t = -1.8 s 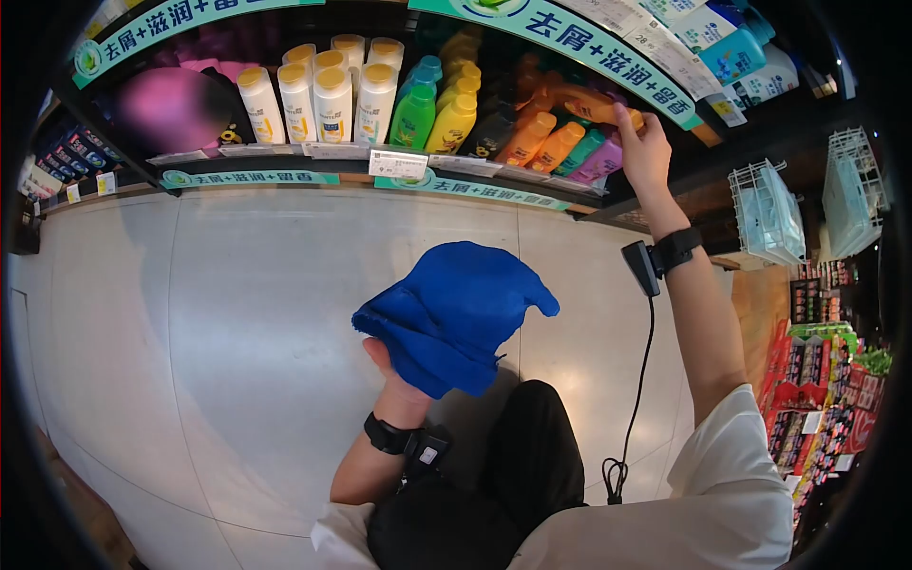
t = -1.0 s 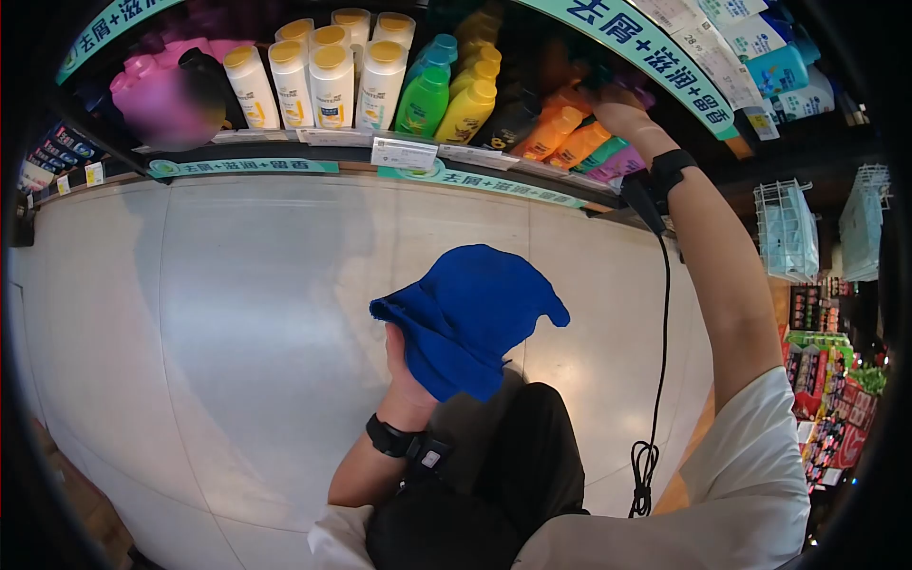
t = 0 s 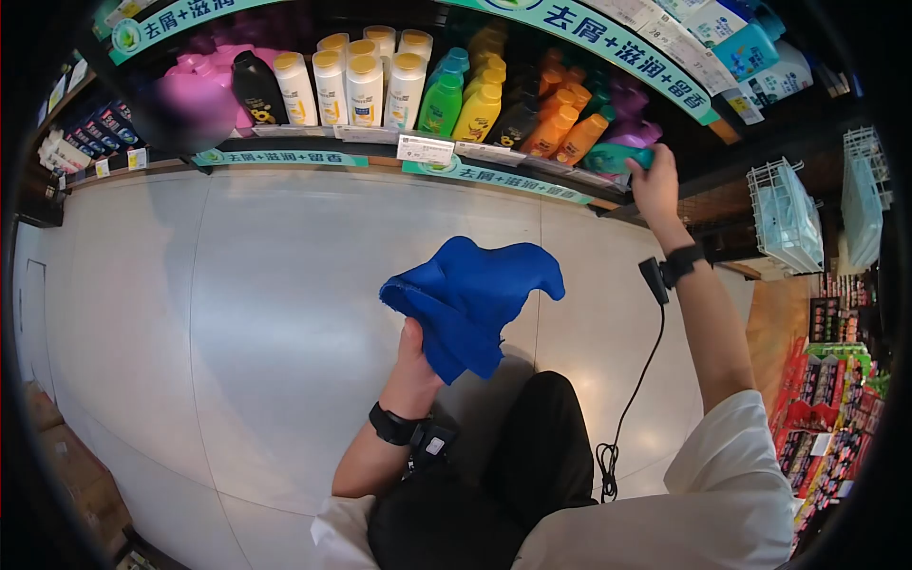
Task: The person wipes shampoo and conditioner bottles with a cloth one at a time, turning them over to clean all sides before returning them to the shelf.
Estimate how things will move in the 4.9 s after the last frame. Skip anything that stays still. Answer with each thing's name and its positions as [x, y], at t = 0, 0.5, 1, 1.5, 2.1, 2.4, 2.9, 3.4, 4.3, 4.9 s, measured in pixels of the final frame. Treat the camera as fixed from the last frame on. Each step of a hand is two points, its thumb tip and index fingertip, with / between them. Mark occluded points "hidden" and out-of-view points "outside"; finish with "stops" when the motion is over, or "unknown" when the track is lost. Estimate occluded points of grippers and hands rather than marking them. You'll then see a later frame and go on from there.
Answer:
blue cloth: [467, 302] [508, 340] [493, 372] [509, 372] [544, 448] [485, 337] [447, 334] [516, 340] [542, 389] [511, 347]
teal shampoo bottle: [617, 158] [652, 411] [520, 518] [486, 519] [536, 392] [434, 318] [448, 347] [473, 315] [592, 345] [589, 336]
left hand: [402, 323]/[452, 265] [477, 426]/[512, 330] [371, 380]/[492, 305] [568, 385]/[585, 326] [525, 456]/[557, 368] [450, 375]/[483, 315] [400, 342]/[453, 295] [520, 350]/[514, 314] [565, 404]/[563, 368] [484, 302]/[523, 299]
right hand: [630, 162]/[648, 149] [714, 357]/[703, 309] [540, 500]/[523, 484] [481, 538]/[423, 504] [538, 364]/[546, 334] [499, 396]/[522, 382] [501, 394]/[489, 389] [541, 348]/[532, 350] [654, 347]/[673, 332] [625, 363]/[656, 333]

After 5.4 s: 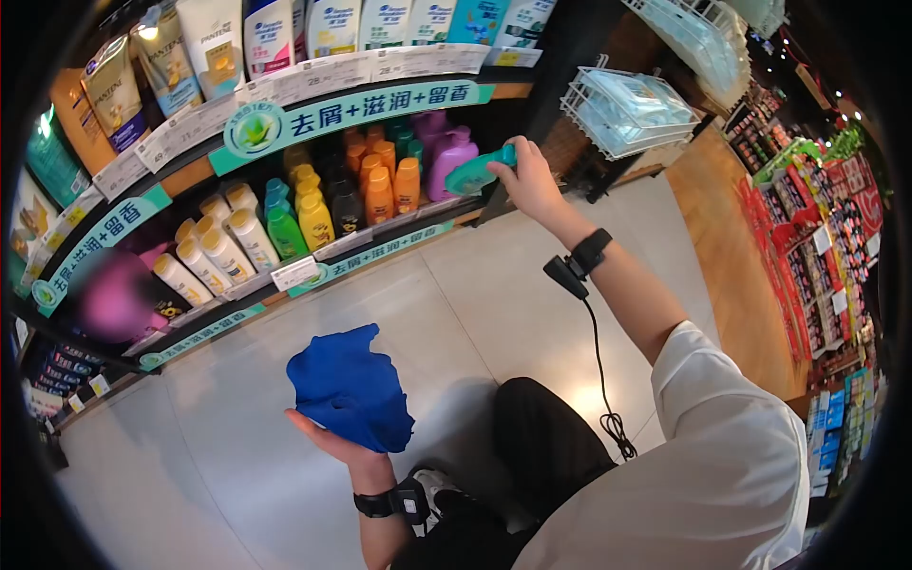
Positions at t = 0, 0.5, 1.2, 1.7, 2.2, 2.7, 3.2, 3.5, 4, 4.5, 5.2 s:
blue cloth: [351, 388] [346, 391] [388, 366] [380, 371] [410, 315] [590, 159] [442, 269] [557, 192] [426, 404] [421, 149] [337, 126]
teal shampoo bottle: [479, 171] [435, 175] stops
left hand: [290, 410]/[315, 361] [285, 408]/[313, 358] [314, 369]/[360, 333] [374, 387]/[368, 359] [376, 331]/[365, 296] [544, 186]/[517, 161] [433, 260]/[424, 264] [542, 175]/[510, 169] [216, 403]/[245, 429] [196, 380]/[199, 389] [168, 287]/[164, 270]
right hand: [490, 166]/[506, 149] [429, 169]/[442, 148] [402, 307]/[378, 343] [415, 367]/[418, 352] [434, 282]/[453, 280] [604, 56]/[598, 100] [517, 296]/[490, 302] [644, 186]/[584, 200] [456, 239]/[383, 296] [525, 13]/[397, 51] [373, 108]/[335, 131]

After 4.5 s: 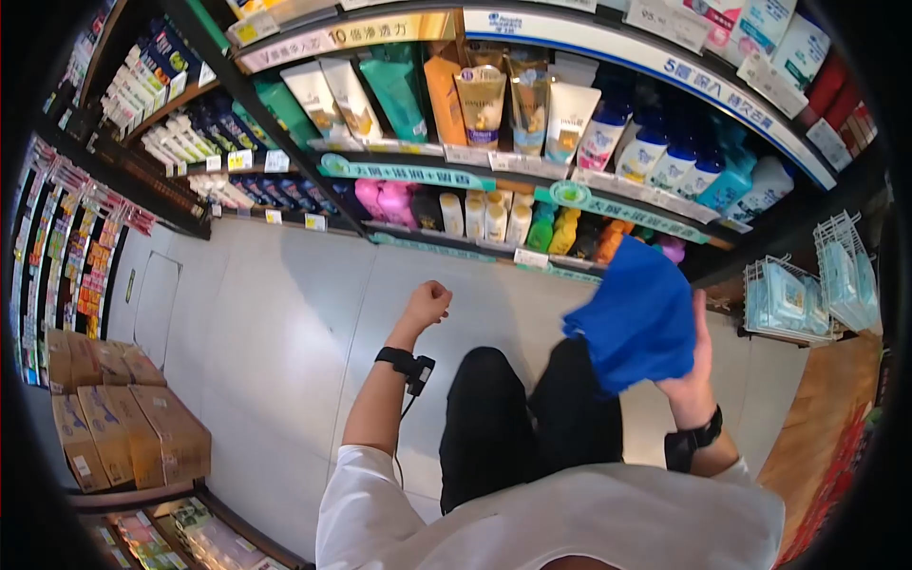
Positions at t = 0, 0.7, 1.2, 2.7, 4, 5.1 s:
blue cloth: [637, 319] [617, 246] [577, 202] [458, 279] [480, 323] [478, 298]
white bottle with gold cap: [452, 215] [455, 216] [457, 243] [428, 262] [483, 289] [479, 298]
left hand: [451, 293]/[446, 296] [447, 218]/[448, 205] [455, 236]/[443, 230] [469, 283]/[446, 256] [481, 325]/[489, 306] [457, 280]/[468, 251]
right hand: [701, 290]/[654, 276] [637, 256]/[615, 242] [574, 229]/[566, 203] [464, 309]/[471, 290] [487, 280]/[475, 262] [518, 301]/[490, 326]

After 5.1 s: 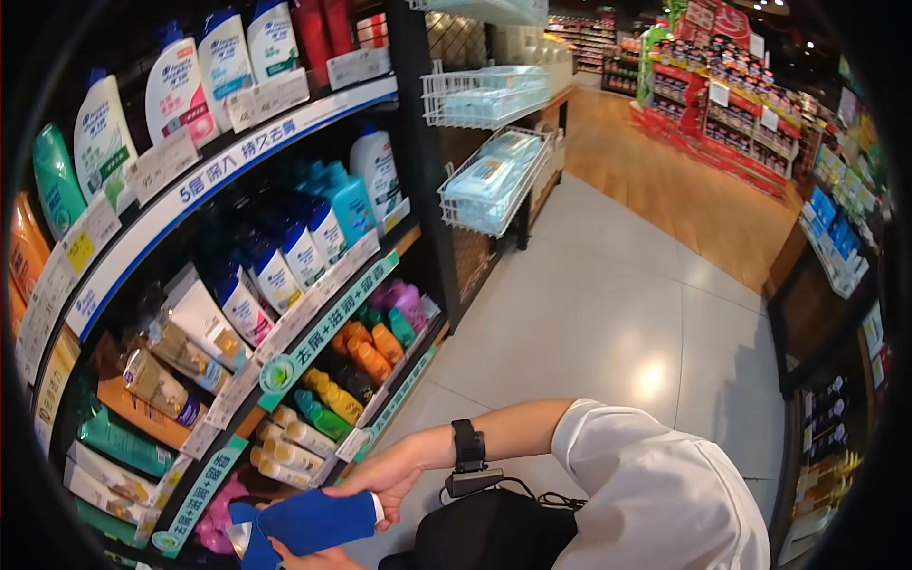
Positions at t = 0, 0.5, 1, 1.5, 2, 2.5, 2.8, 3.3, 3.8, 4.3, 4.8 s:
blue cloth: [306, 524] [305, 547] outside [301, 562] [345, 545] outside outside outside [335, 481] [373, 473] [404, 458]
white bottle with gold cap: [314, 523] [329, 534] [310, 550] [255, 543] [329, 511] [286, 496] [273, 489] [278, 475] stops
left hand: [267, 533]/[255, 504] [270, 525]/[261, 506] outside/[244, 556] [276, 568]/[236, 555] [376, 542]/[342, 528] outside outside outside/[295, 562] [342, 472]/[343, 468] [257, 480]/[265, 480] unknown
right hand: [327, 489]/[354, 528] [384, 548]/[382, 543] [392, 567]/[383, 557] outside [327, 563]/[319, 527] [277, 501]/[281, 477] [261, 494]/[261, 474] [295, 499]/[288, 477] [382, 425]/[367, 414] [374, 469]/[366, 464] [405, 454]/[397, 452]

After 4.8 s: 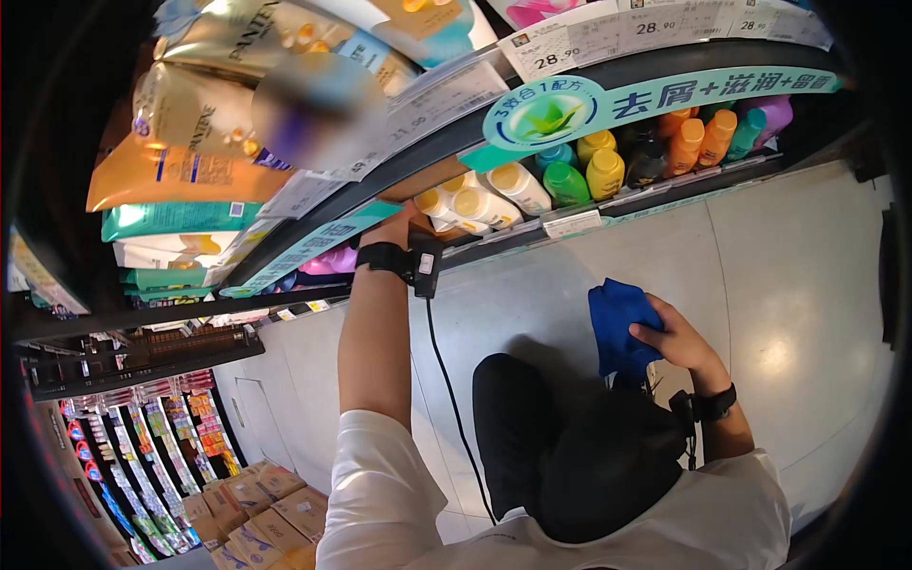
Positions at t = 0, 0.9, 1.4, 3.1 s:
blue cloth: [624, 328] [631, 301] [635, 298] [638, 325]
right hand: [631, 329]/[623, 306] [639, 300]/[632, 279] [644, 299]/[638, 278] [648, 329]/[646, 300]

